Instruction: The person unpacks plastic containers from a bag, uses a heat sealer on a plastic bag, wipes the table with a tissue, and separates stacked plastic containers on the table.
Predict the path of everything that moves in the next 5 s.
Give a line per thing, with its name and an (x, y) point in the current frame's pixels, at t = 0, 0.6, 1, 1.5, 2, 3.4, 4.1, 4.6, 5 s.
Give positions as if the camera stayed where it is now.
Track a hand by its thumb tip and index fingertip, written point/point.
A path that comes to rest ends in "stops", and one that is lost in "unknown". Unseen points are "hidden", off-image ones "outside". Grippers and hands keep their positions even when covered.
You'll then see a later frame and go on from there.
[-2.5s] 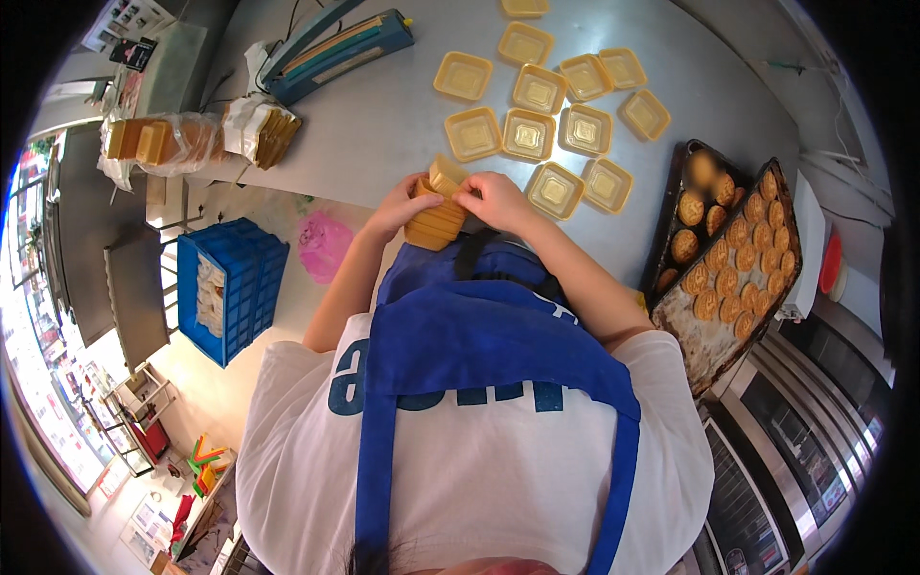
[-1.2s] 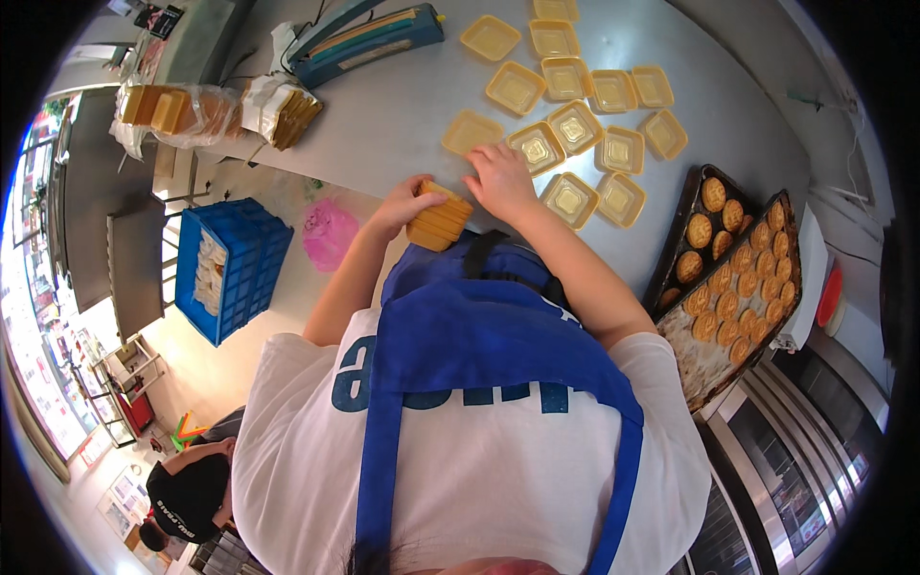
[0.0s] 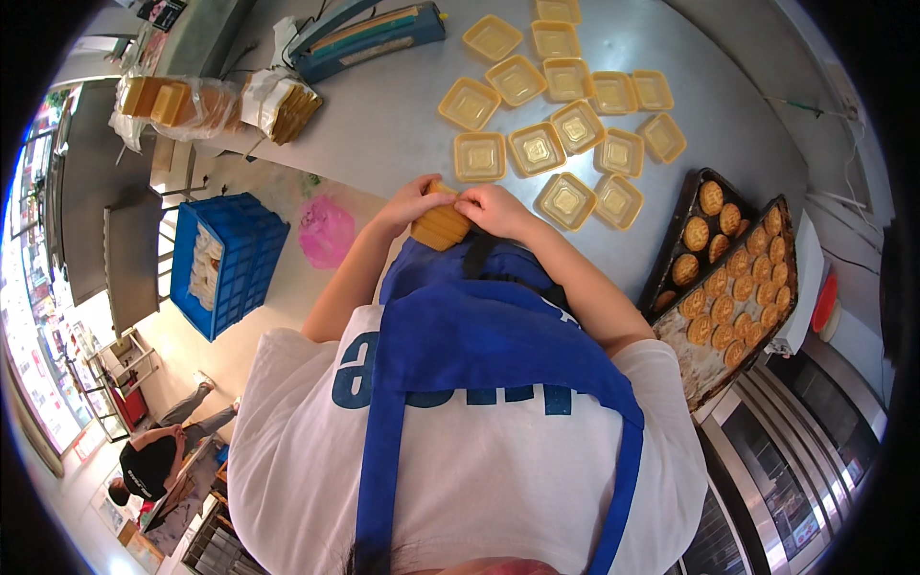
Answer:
yellow plastic container: hidden (484, 160) (533, 101) stops
yellow plastic container: hidden hidden hidden (464, 178) (458, 51) stops
yellow plastic container: hidden hidden hidden hidden hidden (457, 167) (514, 50) stops
yellow plastic container: hidden hidden hidden hidden hidden hidden hidden (455, 135) (487, 77)
left hand: (450, 195)/(445, 180) (443, 198)/(434, 181) (446, 193)/(444, 181) (448, 198)/(445, 184) (450, 194)/(445, 180) (454, 195)/(437, 185) (439, 190)/(426, 185) (440, 190)/(421, 179) (435, 189)/(421, 178)
right hand: (456, 207)/(462, 209) (483, 184)/(488, 176) (458, 206)/(466, 207) (473, 196)/(483, 198) (461, 206)/(466, 207) (470, 175)/(476, 172) (448, 192)/(452, 189) (452, 157)/(457, 148) (449, 196)/(455, 195)

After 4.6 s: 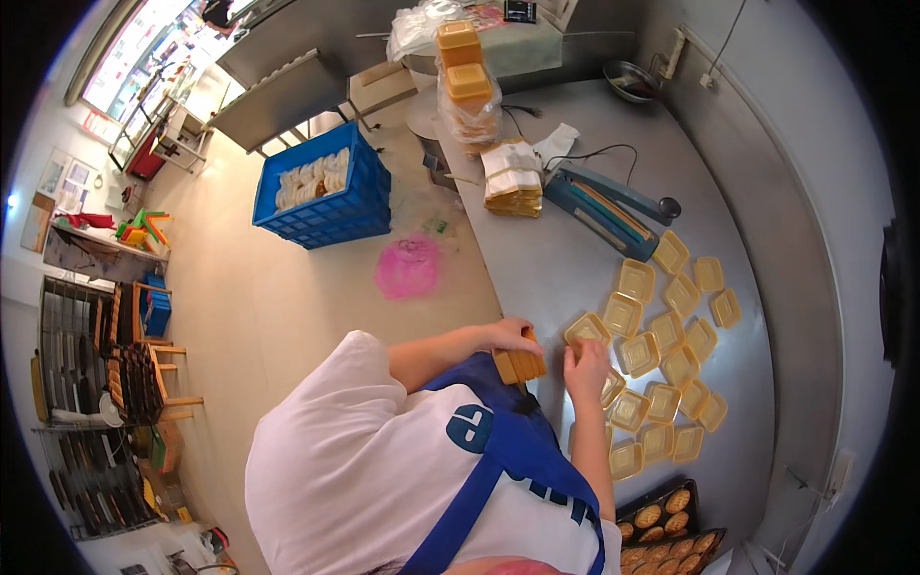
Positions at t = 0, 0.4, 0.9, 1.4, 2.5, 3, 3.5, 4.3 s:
yellow plastic container: (586, 335) (640, 323) stops
yellow plastic container: hidden hidden (572, 329) (609, 305) stops
yellow plastic container: hidden hidden hidden hidden (559, 364) (598, 387) (616, 394) (616, 394)
left hand: (542, 355)/(531, 330) (540, 351)/(532, 330) (531, 348)/(524, 327) (525, 347)/(527, 332) (537, 361)/(541, 347) (542, 365)/(544, 351) (549, 372)/(552, 355) (545, 364)/(544, 342)
right hand: (571, 346)/(578, 343) (543, 364)/(545, 366) (562, 351)/(568, 349) (528, 364)/(532, 366) (545, 380)/(543, 380) (574, 398)/(578, 400) (551, 390)/(547, 390) (557, 386)/(555, 390)

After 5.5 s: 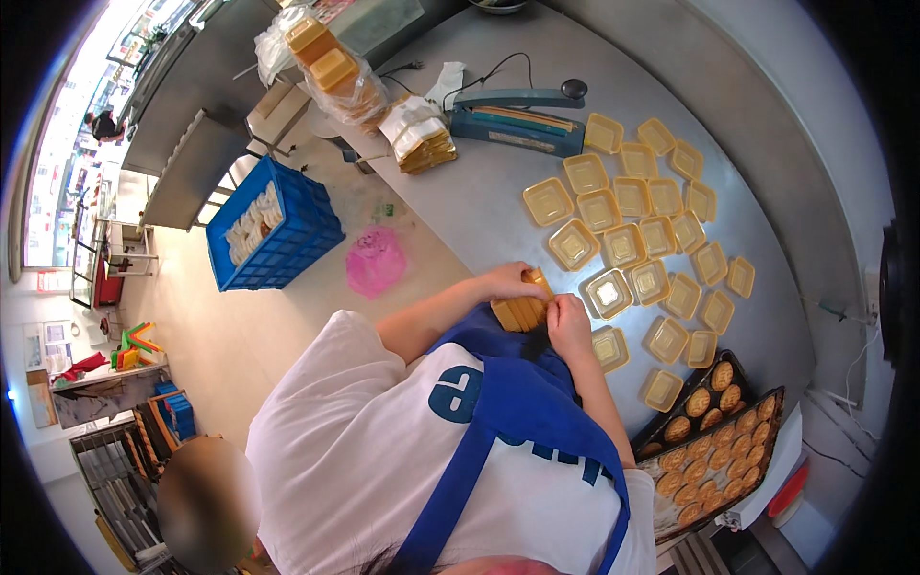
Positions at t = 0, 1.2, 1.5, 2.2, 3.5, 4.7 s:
stack of yellow plastic containers: (520, 306) (515, 303) (508, 310) stops
yellow plastic container: hidden hidden (529, 286) (573, 272) stops
left hand: (542, 297)/(533, 273) (535, 286)/(526, 273) (527, 293)/(518, 274) (518, 295)/(512, 274) stops
right hand: (551, 304)/(555, 305) (557, 297)/(567, 288) (538, 305)/(542, 307) (526, 306)/(528, 312) (535, 304)/(538, 307) (546, 308)/(548, 310)

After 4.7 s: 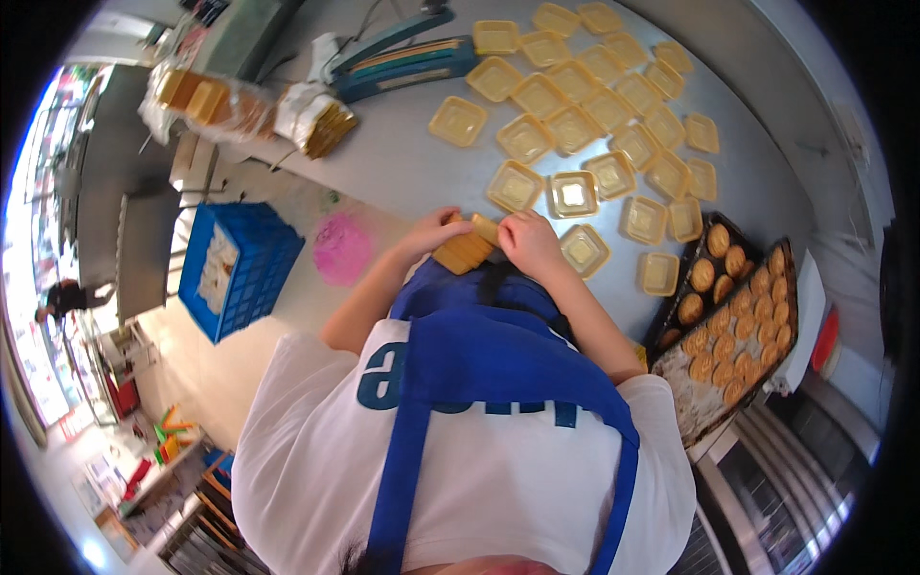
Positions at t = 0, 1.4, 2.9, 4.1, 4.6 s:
stack of yellow plastic containers: (461, 250) (439, 230) (320, 147) (209, 96) (209, 96)
yellow plastic container: (486, 229) (532, 202) hidden hidden hidden
left hand: (470, 225)/(460, 213) (448, 211)/(450, 201) (289, 155)/(326, 141) (230, 170)/(240, 169) (324, 301)/(318, 294)
right hand: (502, 232)/(506, 233) (463, 228)/(465, 230) (325, 183)/(325, 117) (269, 145)/(268, 134) (358, 256)/(357, 249)

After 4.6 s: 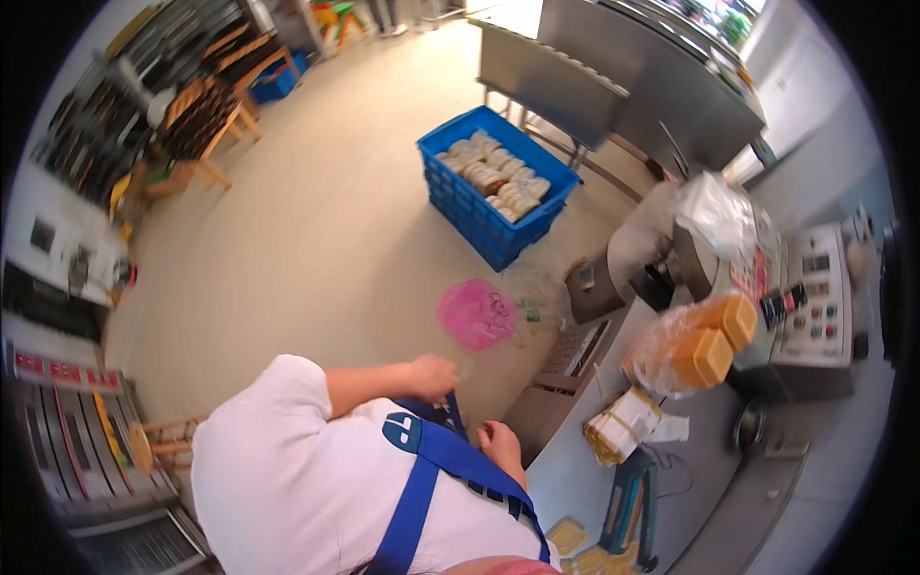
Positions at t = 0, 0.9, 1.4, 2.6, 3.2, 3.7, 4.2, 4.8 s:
left hand: (447, 397)/(455, 383) (277, 310)/(280, 317) (262, 227)/(264, 233) (290, 82)/(289, 88) (312, 45)/(310, 49) (335, 24)/(334, 28) (346, 13)/(345, 16) outside
right hand: (482, 431)/(487, 423) (391, 255)/(397, 257) (405, 165)/(414, 168) (387, 67)/(393, 68) (373, 31)/(376, 34) (406, 22)/(409, 24) outside outside

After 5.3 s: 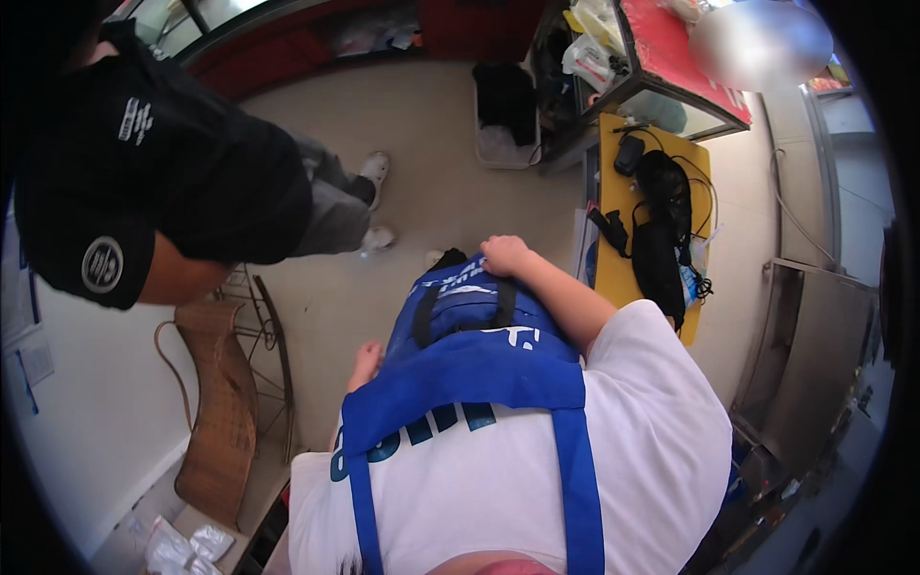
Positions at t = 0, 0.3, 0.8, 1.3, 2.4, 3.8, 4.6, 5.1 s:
left hand: (378, 341)/(377, 340) (350, 275)/(348, 275) (373, 282)/(372, 286) (377, 252)/(373, 257) (381, 257)/(378, 262) (395, 241)/(394, 246) (392, 227)/(390, 233) (387, 225)/(386, 231)
right hand: (484, 263)/(489, 252) (486, 231)/(493, 223) (502, 170)/(505, 168) (531, 139)/(533, 141) (562, 104)/(568, 101) (636, 105)/(652, 111) (621, 96)/(630, 96) (629, 109)/(639, 107)

